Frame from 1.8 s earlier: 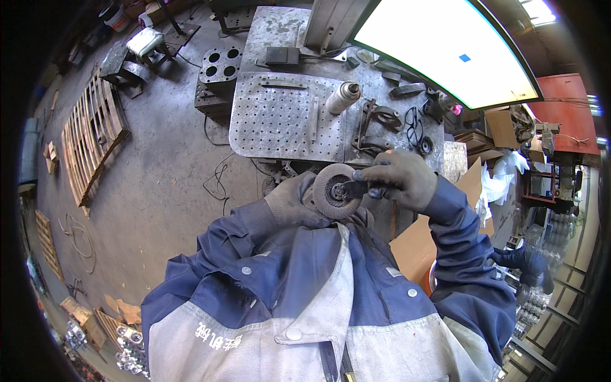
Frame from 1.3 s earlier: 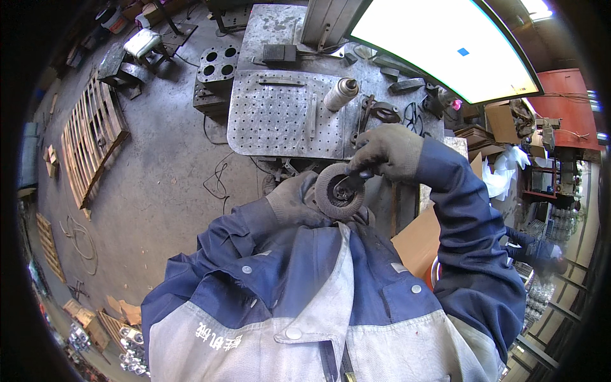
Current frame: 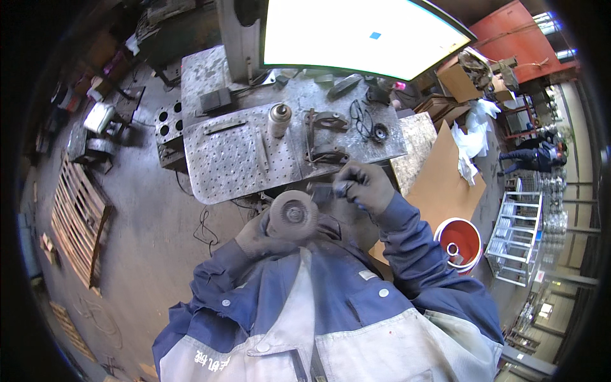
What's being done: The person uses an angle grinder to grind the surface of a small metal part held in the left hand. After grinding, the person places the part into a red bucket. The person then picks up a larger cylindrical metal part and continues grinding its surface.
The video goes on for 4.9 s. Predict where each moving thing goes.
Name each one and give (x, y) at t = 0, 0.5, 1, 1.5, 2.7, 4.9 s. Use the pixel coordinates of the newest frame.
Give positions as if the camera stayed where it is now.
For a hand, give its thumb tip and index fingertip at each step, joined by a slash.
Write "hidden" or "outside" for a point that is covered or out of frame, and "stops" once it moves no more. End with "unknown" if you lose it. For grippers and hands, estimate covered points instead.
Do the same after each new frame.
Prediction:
angle grinder: (291, 219) (287, 214) (296, 217) (325, 223) (459, 324) (468, 292)
flat black grinder wrench: (342, 189) (357, 169) hidden hidden hidden hidden
left hand: (296, 249)/(294, 210) (297, 242)/(294, 216) (309, 240)/(306, 223) (326, 235)/(327, 219) (451, 335)/(448, 332) (473, 302)/(466, 298)
right hand: (342, 187)/(339, 184) (355, 162)/(357, 154) (345, 210)/(344, 206) (356, 259)/(357, 254) (442, 340)/(445, 334) (457, 310)/(461, 305)

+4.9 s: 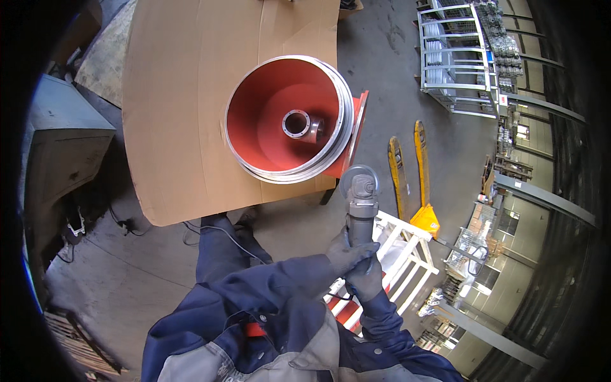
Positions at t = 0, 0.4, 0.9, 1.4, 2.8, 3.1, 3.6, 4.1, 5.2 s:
angle grinder: (361, 210) (356, 201) (355, 195) (353, 191) (366, 178) (362, 197) (356, 192) (354, 199) (378, 179)
left hand: (377, 240)/(363, 223) (371, 235)/(371, 233) (374, 227)/(370, 222) (374, 223)/(374, 220) (385, 208)/(387, 210) (387, 230)/(381, 227) (378, 224)/(379, 220) (377, 231)/(376, 226) (398, 216)/(389, 208)
right hand: (342, 266)/(353, 245) (342, 260)/(358, 239) (346, 253)/(364, 231) (349, 254)/(368, 230) (361, 244)/(378, 220) (357, 259)/(378, 231) (353, 253)/(371, 231) (353, 257)/(370, 234) (362, 245)/(379, 223)

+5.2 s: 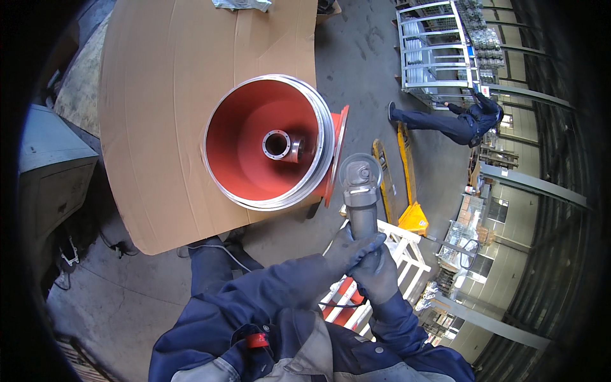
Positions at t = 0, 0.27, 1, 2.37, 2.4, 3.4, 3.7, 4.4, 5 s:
angle grinder: (362, 201) (368, 178) (389, 190) (367, 166) (367, 166) (369, 162) (364, 165) (365, 160) (365, 153)
left hand: (383, 238)/(374, 227) (392, 212)/(377, 201) (408, 224)/(394, 214) (392, 190)/(381, 189) (392, 190)/(382, 189) (393, 186)/(384, 188) (390, 189)/(381, 190) (389, 183)/(381, 184) (388, 173)/(386, 182)
right hand: (350, 267)/(365, 244) (355, 246)/(369, 222) (370, 249)/(381, 228) (367, 233)/(372, 209) (367, 233)/(372, 209) (369, 225)/(375, 205) (369, 230)/(373, 213) (368, 222)/(373, 205) (370, 214)/(372, 203)

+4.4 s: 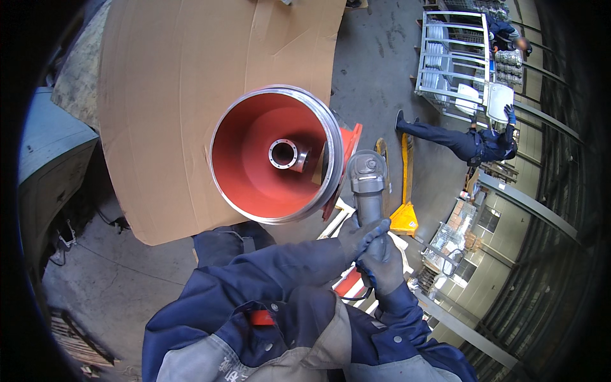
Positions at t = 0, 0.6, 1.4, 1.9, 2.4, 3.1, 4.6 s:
angle grinder: (368, 194) (370, 189) (370, 180) (368, 187) (367, 192) (367, 194) (366, 197)
left hand: (387, 223)/(379, 216) (387, 214)/(384, 218) (390, 206)/(384, 204) (387, 214)/(379, 210) (384, 220)/(381, 221) (387, 224)/(379, 219) (384, 215)/(380, 222)
right hand: (360, 255)/(368, 238) (363, 250)/(368, 237) (365, 239)/(369, 228) (363, 247)/(367, 235) (361, 252)/(366, 239) (360, 257)/(366, 242) (356, 260)/(366, 239)

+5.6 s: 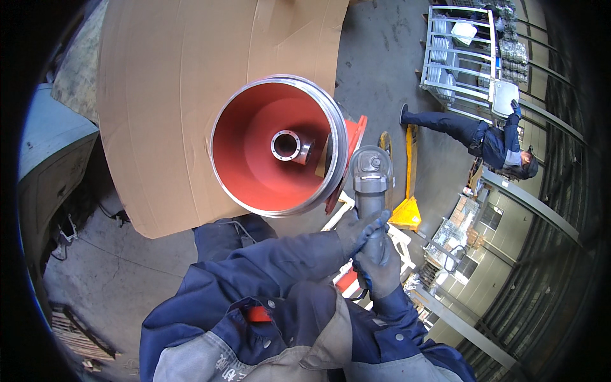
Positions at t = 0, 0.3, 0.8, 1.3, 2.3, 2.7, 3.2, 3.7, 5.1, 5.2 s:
angle grinder: (370, 192) (370, 191) (369, 188) (372, 186) (377, 170) (382, 166) (382, 155) (383, 155) (372, 195) (372, 195)
left hand: (388, 213)/(383, 217) (387, 212)/(382, 214) (386, 205)/(383, 211) (388, 205)/(383, 212) (393, 187)/(388, 191) (400, 183)/(391, 188) (400, 165)/(397, 175) (401, 158)/(399, 169) (389, 216)/(383, 215) (389, 216)/(381, 216)
right hand: (358, 255)/(370, 235) (357, 254)/(370, 236) (359, 248)/(370, 232) (360, 246)/(369, 234) (369, 229)/(374, 217) (375, 224)/(380, 207) (379, 206)/(381, 197) (379, 208)/(382, 193) (362, 256)/(367, 234) (363, 255)/(368, 235)

